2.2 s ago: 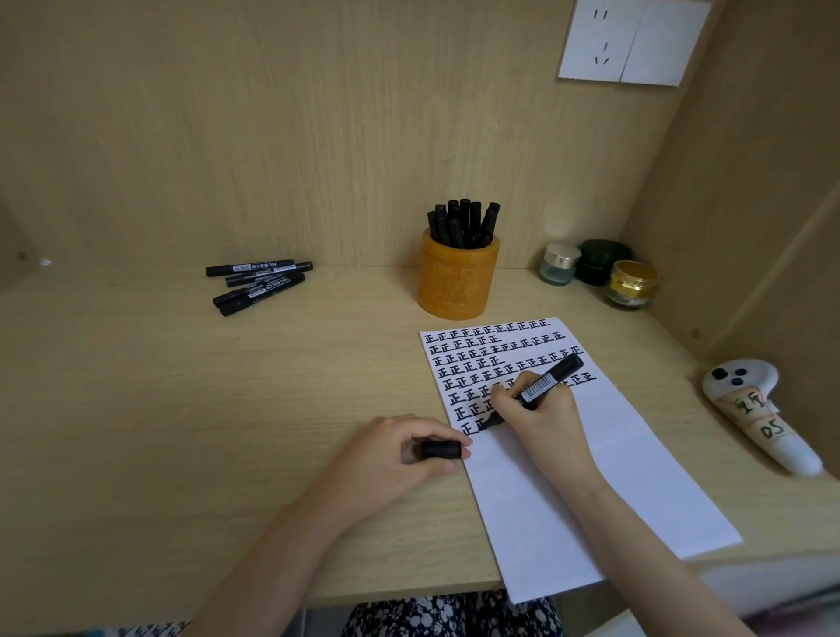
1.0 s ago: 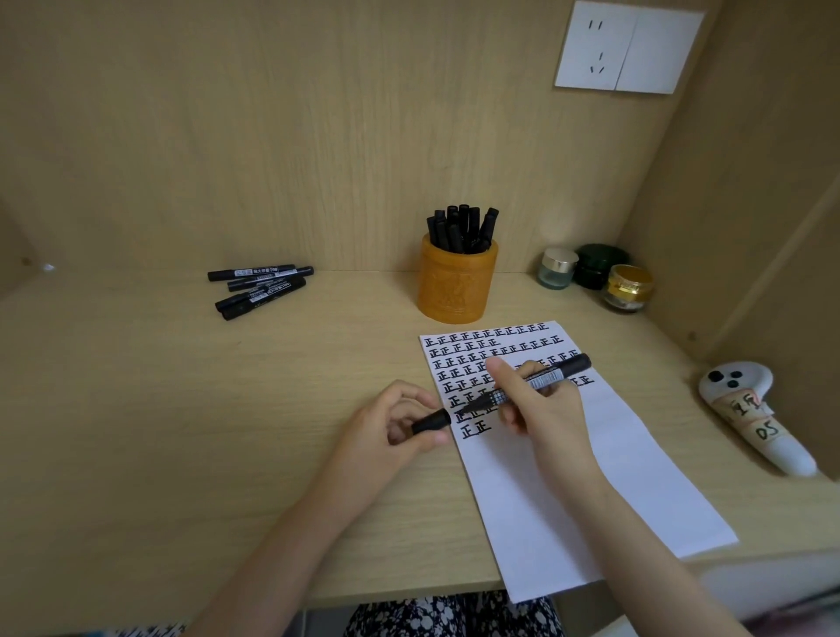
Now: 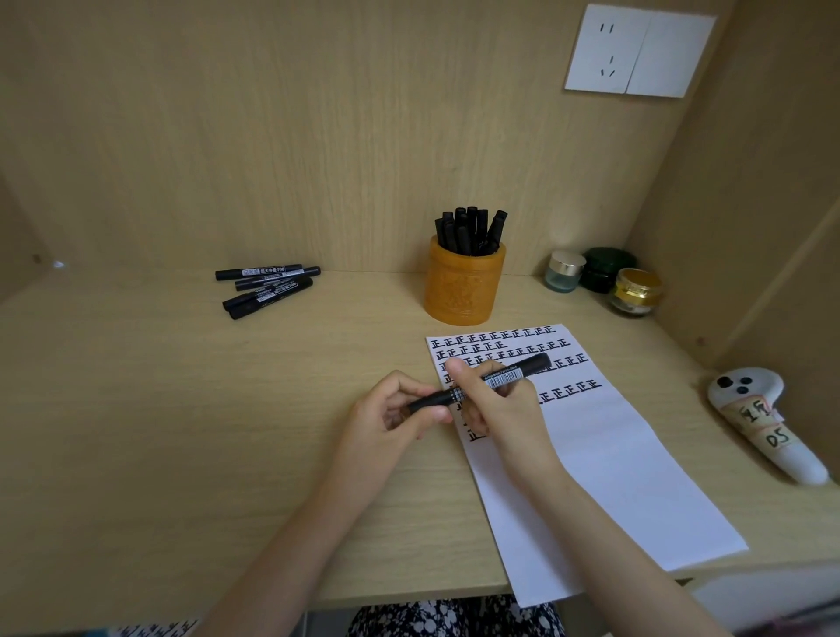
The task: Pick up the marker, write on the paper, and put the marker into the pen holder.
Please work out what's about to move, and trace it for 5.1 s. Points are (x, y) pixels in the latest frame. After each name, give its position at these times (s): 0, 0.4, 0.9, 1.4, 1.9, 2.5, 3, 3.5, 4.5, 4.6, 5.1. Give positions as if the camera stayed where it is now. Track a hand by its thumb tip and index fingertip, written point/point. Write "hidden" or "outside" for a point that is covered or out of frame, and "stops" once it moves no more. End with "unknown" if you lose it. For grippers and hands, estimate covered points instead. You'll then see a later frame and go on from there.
black marker: (482, 382) (459, 380) (459, 340) (507, 211) (495, 212) (488, 205) (474, 208) (469, 207) (469, 229) (467, 230) hidden
black marker cap: (429, 402) (413, 373) (444, 306) (524, 178) (504, 182) (492, 182) (471, 176) (462, 176) (467, 212) (465, 215) hidden
left hand: (447, 412)/(435, 401) (432, 377)/(431, 365) (450, 321)/(442, 312) (425, 322)/(432, 324) (420, 326)/(430, 325) (494, 207)/(489, 162) (485, 196)/(473, 159) (478, 193)/(463, 154) (481, 231)/(464, 178) (482, 233)/(476, 189) (483, 232)/(484, 189)
right hand: (449, 361)/(476, 399) (466, 367)/(470, 357) (446, 336)/(452, 288) (512, 200)/(534, 153) (498, 202)/(510, 159) (502, 196)/(489, 158) (492, 248)/(495, 238) (496, 241)/(492, 225) (514, 223)/(498, 208) (506, 221)/(496, 209) (490, 234)/(489, 216)

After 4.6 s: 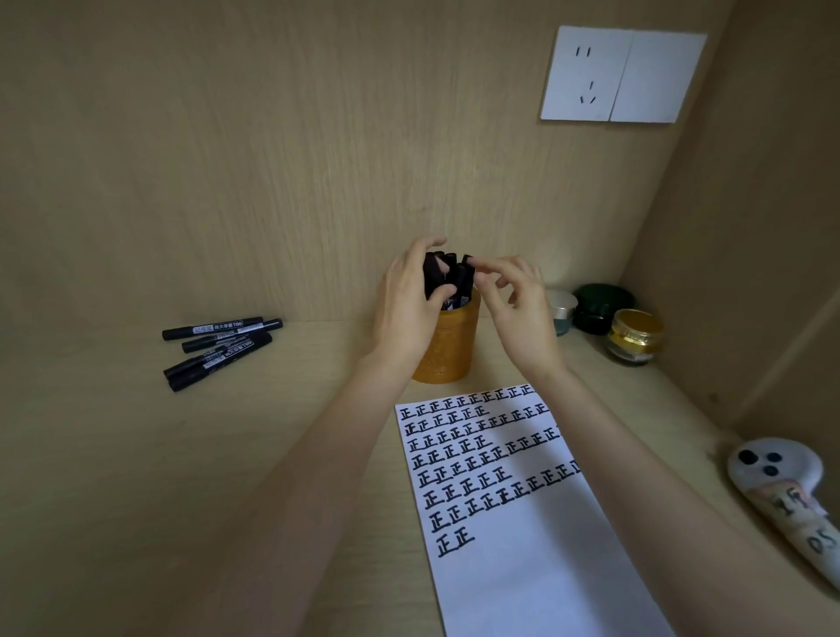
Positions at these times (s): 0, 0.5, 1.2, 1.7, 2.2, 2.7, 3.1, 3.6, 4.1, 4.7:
black marker: (222, 361) (222, 361) (222, 361) (221, 360) (257, 379) (427, 444) (455, 483) (561, 471) (552, 484) (540, 483)
black marker cap: (186, 377) (186, 377) (186, 377) (205, 391) (225, 408) (381, 490) (401, 535) (390, 557) (411, 602) (412, 600)
left hand: (453, 286)/(442, 237) (454, 285)/(453, 235) (291, 365)/(301, 338) (200, 386)/(197, 355) (235, 404)/(238, 379) (389, 483)/(399, 485) (432, 518)/(428, 541) (418, 562)/(425, 519) (443, 622)/(465, 581) (447, 613)/(467, 572)
right hand: (479, 273)/(467, 258) (461, 287)/(460, 266) (438, 362)/(418, 360) (386, 406)/(365, 408) (396, 422)/(377, 423) (388, 442)/(397, 470) (417, 482)/(426, 525) (520, 452)/(524, 473) (493, 468)/(509, 509) (486, 473)/(497, 510)

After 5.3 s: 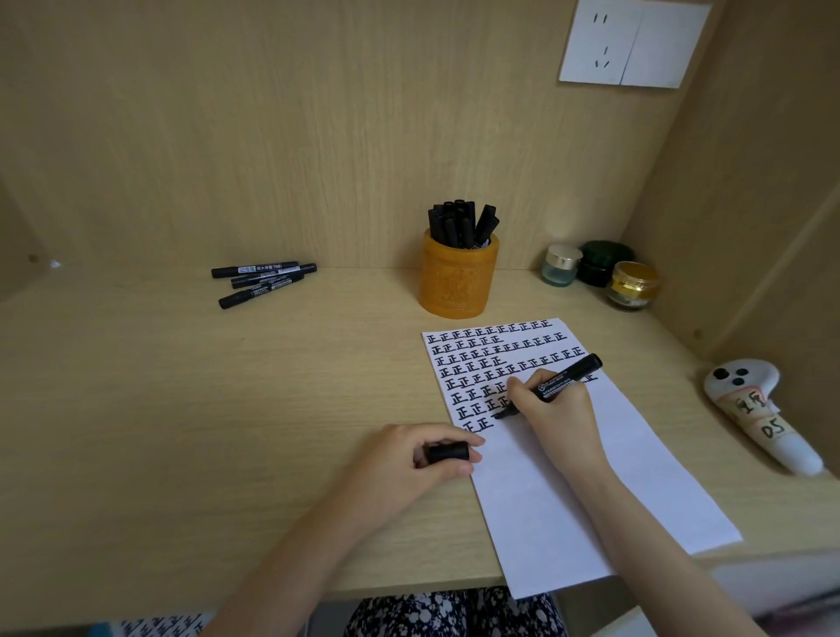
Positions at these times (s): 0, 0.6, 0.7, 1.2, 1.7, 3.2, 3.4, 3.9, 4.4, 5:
black marker: (551, 385) (554, 384) (555, 384) (550, 386) (549, 386) (488, 390) (480, 383) (464, 372) (470, 316) (525, 202)
black marker cap: (448, 452) (448, 451) (448, 451) (448, 452) (448, 451) (434, 417) (427, 412) (412, 393) (441, 295) (547, 179)
left hand: (477, 466)/(492, 435) (475, 466)/(490, 438) (474, 465)/(489, 438) (475, 465)/(489, 439) (474, 466)/(488, 439) (454, 427)/(435, 417) (452, 418)/(432, 415) (436, 396)/(422, 387) (462, 304)/(452, 292) (460, 239)/(423, 207)
right hand: (511, 380)/(522, 407) (516, 380)/(523, 403) (515, 379)/(518, 401) (509, 384)/(522, 410) (507, 385)/(521, 410) (456, 372)/(482, 402) (449, 367)/(470, 393) (451, 337)/(464, 368) (456, 325)/(461, 312) (522, 203)/(566, 160)

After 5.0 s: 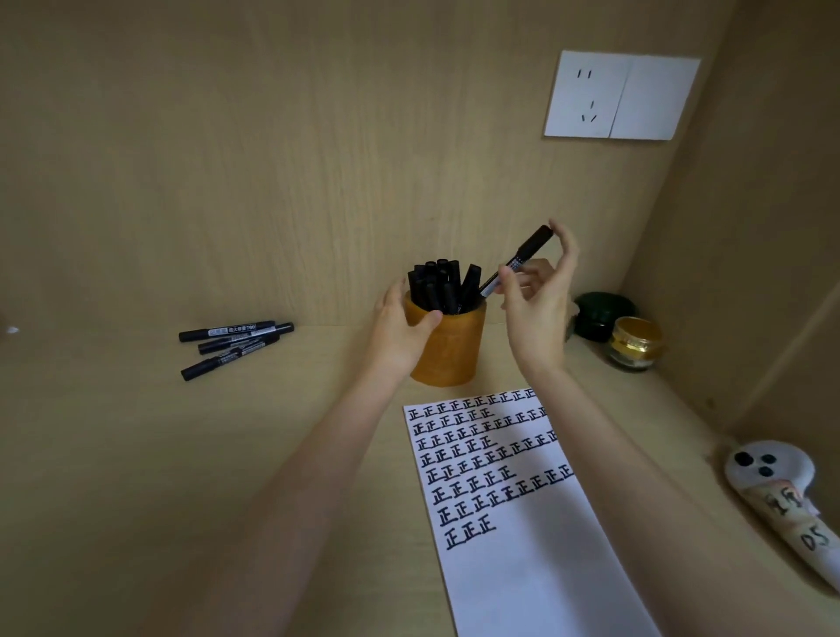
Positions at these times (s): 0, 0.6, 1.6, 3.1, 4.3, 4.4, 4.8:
black marker: (511, 267) (464, 278) (462, 280) (458, 285) hidden hidden hidden
black marker: (231, 356) (231, 356) (231, 356) (231, 356) (238, 362) (248, 364) (379, 401)
black marker cap: (534, 243) (469, 256) (465, 258) (457, 271) hidden hidden hidden
black marker cap: (199, 369) (199, 369) (199, 369) (199, 369) (212, 378) (215, 374) (336, 423)
left hand: (442, 306)/(402, 269) (438, 313)/(408, 270) (440, 317)/(409, 271) (433, 313)/(406, 271) (216, 381)/(216, 364) (213, 376)/(218, 360) (347, 424)/(355, 410)
right hand: (508, 268)/(554, 223) (468, 276)/(471, 234) (467, 264)/(457, 240) (469, 262)/(455, 249) (385, 384)/(371, 380) (384, 387)/(370, 384) (379, 392)/(378, 385)

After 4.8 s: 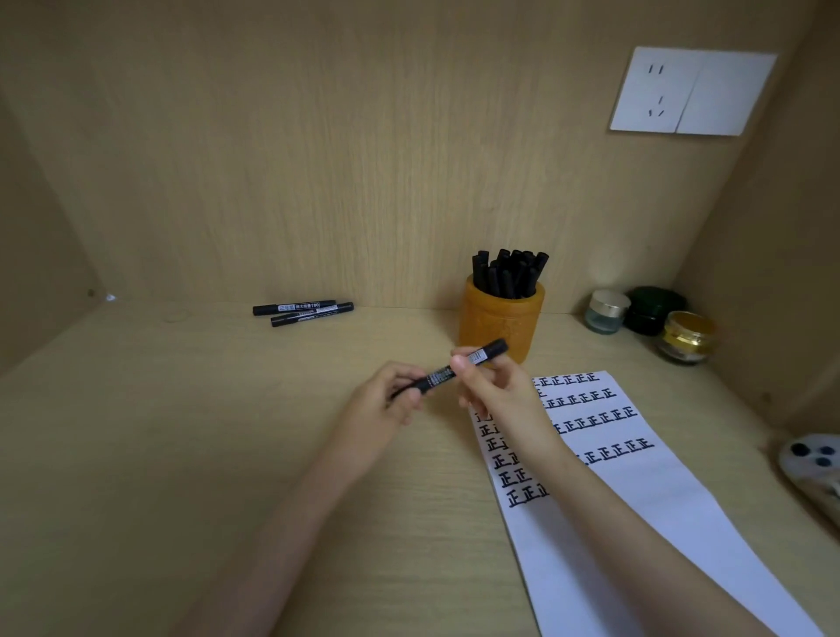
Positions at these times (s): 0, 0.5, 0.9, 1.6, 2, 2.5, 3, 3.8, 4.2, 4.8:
black marker: (448, 372) (509, 413) (540, 432) (644, 447) (628, 456) (623, 457) stops
black marker cap: (409, 389) (473, 444) (501, 463) (470, 485) (489, 505) stops
left hand: (418, 391)/(427, 378) (493, 421)/(500, 447) (510, 444)/(520, 462) (490, 484)/(480, 460) (505, 504)/(512, 486) stops
right hand: (452, 361)/(448, 357) (494, 388)/(498, 420) (519, 407)/(515, 438) (584, 410)/(582, 446) (576, 434)/(580, 464) (572, 435)/(577, 463) (574, 438)/(576, 465) (578, 440)/(578, 463) (574, 447)/(582, 472) (571, 447)/(582, 476)

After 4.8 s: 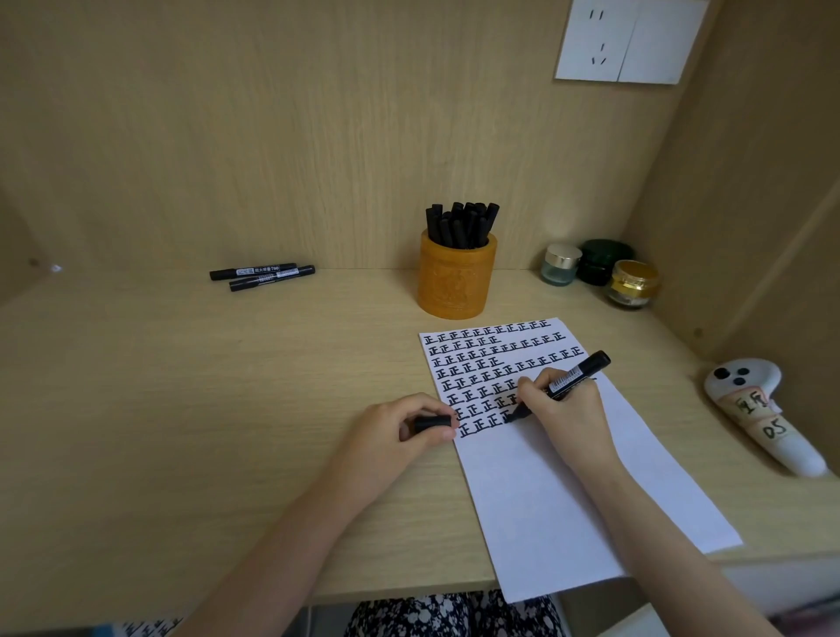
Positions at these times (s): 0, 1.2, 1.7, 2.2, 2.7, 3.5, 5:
black marker: (560, 385) (539, 376) (489, 379) (474, 380) (458, 377) (505, 152) hidden
black marker cap: (432, 422) (427, 402) (437, 402) (424, 402) (419, 361) (527, 120) hidden
left hand: (455, 430)/(461, 417) (443, 411)/(431, 395) (448, 413)/(431, 401) (441, 405)/(425, 402) (445, 367)/(439, 355) (445, 234)/(413, 207) (409, 246)/(406, 221)
right hand: (519, 382)/(529, 406) (504, 349)/(528, 381) (461, 357)/(486, 389) (446, 363)/(466, 391) (455, 364)/(454, 360) (509, 143)/(539, 97) (485, 191)/(474, 184)

